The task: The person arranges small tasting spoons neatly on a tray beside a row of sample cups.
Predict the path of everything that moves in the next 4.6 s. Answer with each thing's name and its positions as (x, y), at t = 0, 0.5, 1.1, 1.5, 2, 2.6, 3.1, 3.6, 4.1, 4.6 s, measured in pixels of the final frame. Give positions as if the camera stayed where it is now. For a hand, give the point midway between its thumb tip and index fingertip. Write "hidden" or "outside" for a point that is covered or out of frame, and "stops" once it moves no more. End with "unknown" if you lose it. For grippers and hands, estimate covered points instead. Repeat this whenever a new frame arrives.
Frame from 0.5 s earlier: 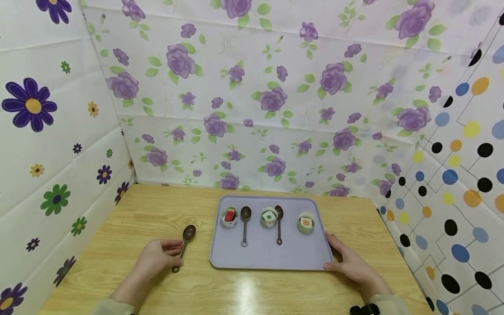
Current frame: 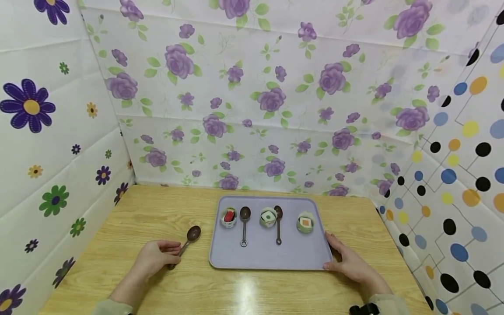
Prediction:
small dark brown spoon: (186, 245) (184, 244) (179, 239) (178, 238) (198, 230) (273, 226) (313, 226) (322, 226) (322, 226) (317, 229)
left hand: (180, 249) (180, 249) (179, 245) (179, 243) (198, 235) (270, 232) (311, 231) (320, 228) (320, 227) (315, 228)

